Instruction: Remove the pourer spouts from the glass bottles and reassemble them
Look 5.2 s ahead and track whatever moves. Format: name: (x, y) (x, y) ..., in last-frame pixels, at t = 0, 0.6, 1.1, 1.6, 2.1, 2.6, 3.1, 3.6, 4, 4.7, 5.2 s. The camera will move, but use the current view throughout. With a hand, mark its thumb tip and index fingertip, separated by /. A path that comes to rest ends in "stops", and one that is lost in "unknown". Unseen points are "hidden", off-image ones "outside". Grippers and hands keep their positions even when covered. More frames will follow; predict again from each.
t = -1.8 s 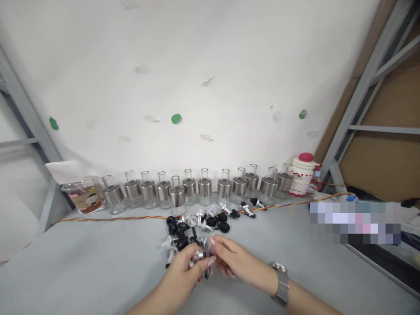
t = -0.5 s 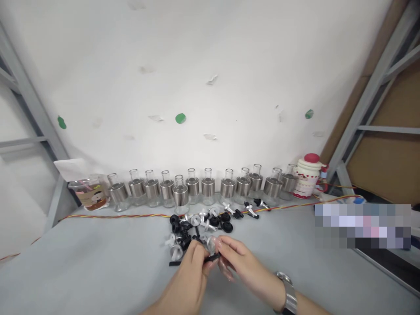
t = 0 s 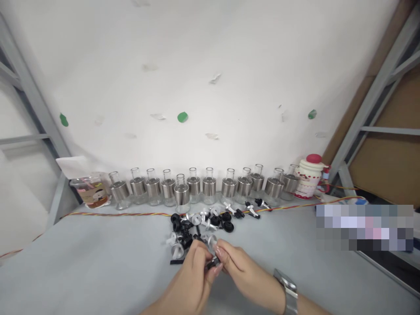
left hand: (212, 265)/(215, 266) (214, 268)/(217, 257) (214, 269)/(221, 258) (214, 268)/(216, 236) (215, 268)/(220, 238) (215, 268)/(207, 229) (214, 266)/(213, 231) (212, 263)/(221, 249) (214, 267)/(225, 265) (215, 276)/(224, 259) (214, 272)/(224, 264)
right hand: (217, 248)/(220, 265) (219, 250)/(220, 263) (218, 250)/(222, 265) (219, 249)/(221, 262) (220, 252)/(222, 262) (220, 245)/(225, 259) (219, 249)/(222, 260) (218, 248)/(221, 261) (219, 252)/(221, 265) (222, 256)/(225, 268) (220, 257)/(222, 266)

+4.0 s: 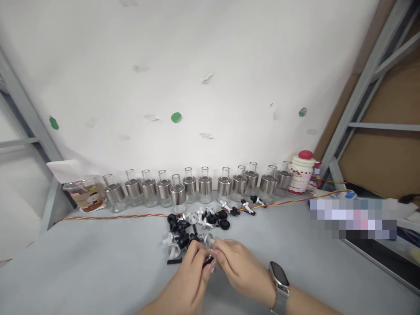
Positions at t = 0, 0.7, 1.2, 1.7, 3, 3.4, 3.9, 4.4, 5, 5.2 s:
silver and black pourer spout: (208, 259) (210, 262) (210, 263) (208, 261) (209, 259) (210, 258) (209, 260) (208, 267) (205, 273) (211, 245)
left hand: (209, 265)/(220, 262) (210, 273)/(220, 256) (210, 270)/(219, 261) (209, 267)/(216, 258) (210, 269)/(218, 255) (210, 267)/(217, 260) (209, 267)/(219, 267) (206, 251)/(215, 274) (206, 241)/(212, 267) (201, 234)/(211, 243)
right hand: (214, 249)/(216, 263) (217, 253)/(220, 265) (215, 255)/(217, 263) (215, 252)/(220, 264) (213, 247)/(224, 262) (212, 246)/(220, 263) (213, 248)/(214, 267) (215, 243)/(219, 271) (209, 256)/(208, 266) (219, 226)/(225, 239)

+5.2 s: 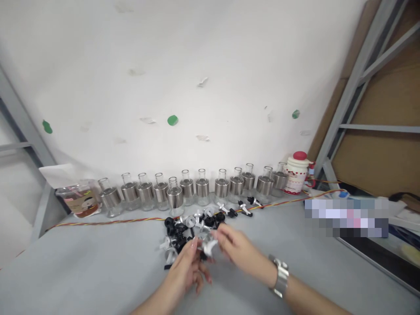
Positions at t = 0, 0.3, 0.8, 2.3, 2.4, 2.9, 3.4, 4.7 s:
silver and black pourer spout: (207, 248) (248, 196) hidden (240, 210) stops
silver pourer spout top: hidden hidden hidden (199, 239) (198, 241) (202, 246) (202, 254) (207, 256)
black pourer stopper base: hidden hidden hidden (211, 239) (210, 238) (210, 240) (211, 251) (212, 254)
left hand: (198, 237)/(209, 246) (197, 236)/(210, 248) (182, 227)/(191, 232) (194, 246)/(200, 244) (195, 249)/(200, 251) (206, 264)/(210, 255) (203, 261)/(203, 267) (204, 264)/(204, 270)
right hand: (216, 228)/(222, 242) (250, 192)/(251, 204) (237, 214)/(230, 208) (215, 234)/(212, 231) (215, 235)/(212, 231) (215, 242)/(211, 236) (214, 253)/(207, 249) (211, 241)/(212, 260)

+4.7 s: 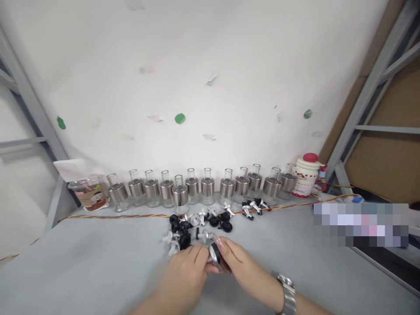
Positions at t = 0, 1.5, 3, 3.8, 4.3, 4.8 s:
silver pourer spout top: (212, 255) (208, 254) (207, 244) hidden hidden hidden
black pourer stopper base: (217, 253) (216, 254) (212, 242) (213, 247) (213, 248) (212, 244)
left hand: (208, 262)/(208, 268) (213, 265)/(215, 265) (208, 246)/(219, 247) (214, 252)/(222, 246) (213, 254)/(218, 270) (205, 243)/(218, 248)
right hand: (217, 240)/(217, 259) (219, 236)/(216, 259) (216, 246)/(207, 233) (216, 254)/(206, 245) (216, 256)/(204, 240) (217, 249)/(205, 234)

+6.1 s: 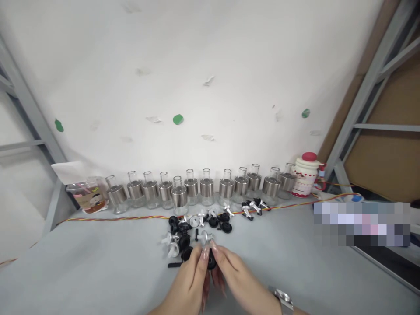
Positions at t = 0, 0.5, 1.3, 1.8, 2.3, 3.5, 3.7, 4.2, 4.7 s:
silver pourer spout top: (209, 249) (209, 253) (209, 260) hidden hidden (176, 217) (177, 219) (164, 213) (166, 215)
black pourer stopper base: (211, 261) (211, 266) (210, 270) (212, 267) (215, 264) (176, 224) (176, 226) (164, 220) (166, 223)
left hand: (209, 256)/(213, 258) (208, 257)/(214, 260) (215, 276)/(212, 278) (208, 265)/(208, 254) (215, 261)/(220, 273) (173, 213)/(183, 213) (173, 213)/(183, 211) (161, 210)/(173, 209) (162, 212)/(173, 211)
right hand: (212, 247)/(206, 268) (211, 248)/(201, 264) (219, 264)/(208, 282) (214, 249)/(217, 285) (218, 248)/(220, 278) (214, 246)/(204, 241) (206, 239)/(202, 235) (189, 258)/(180, 254) (209, 242)/(197, 246)

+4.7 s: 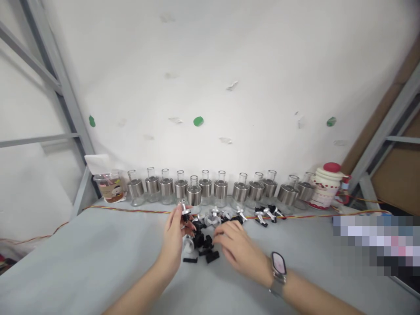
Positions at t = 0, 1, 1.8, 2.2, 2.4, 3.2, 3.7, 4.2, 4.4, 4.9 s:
silver pourer spout top: (185, 211) (192, 214) (223, 253) (221, 252) (220, 252) (216, 249) (202, 222) (206, 225) (204, 229) (203, 230)
black pourer stopper base: (185, 218) (191, 222) (218, 261) (216, 260) (214, 259) (210, 253) (200, 231) (209, 240) hidden hidden
black spout lever: hidden hidden hidden hidden hidden hidden hidden (218, 253) (219, 249) (227, 234)
left hand: (182, 207)/(191, 208) (188, 211)/(196, 212) (218, 235)/(230, 252) (216, 237)/(232, 257) (216, 236)/(230, 256) (213, 230)/(224, 252) (202, 217)/(208, 215) (215, 227)/(212, 217) (217, 228)/(211, 218) (215, 229)/(213, 238)
right hand: (224, 242)/(213, 244) (208, 234)/(199, 235) (231, 231)/(231, 228) (229, 235)/(228, 234) (229, 237)/(228, 236) (232, 244)/(227, 240) (224, 250)/(222, 239) (221, 257)/(214, 256) (227, 254)/(216, 249) (228, 239)/(227, 240)

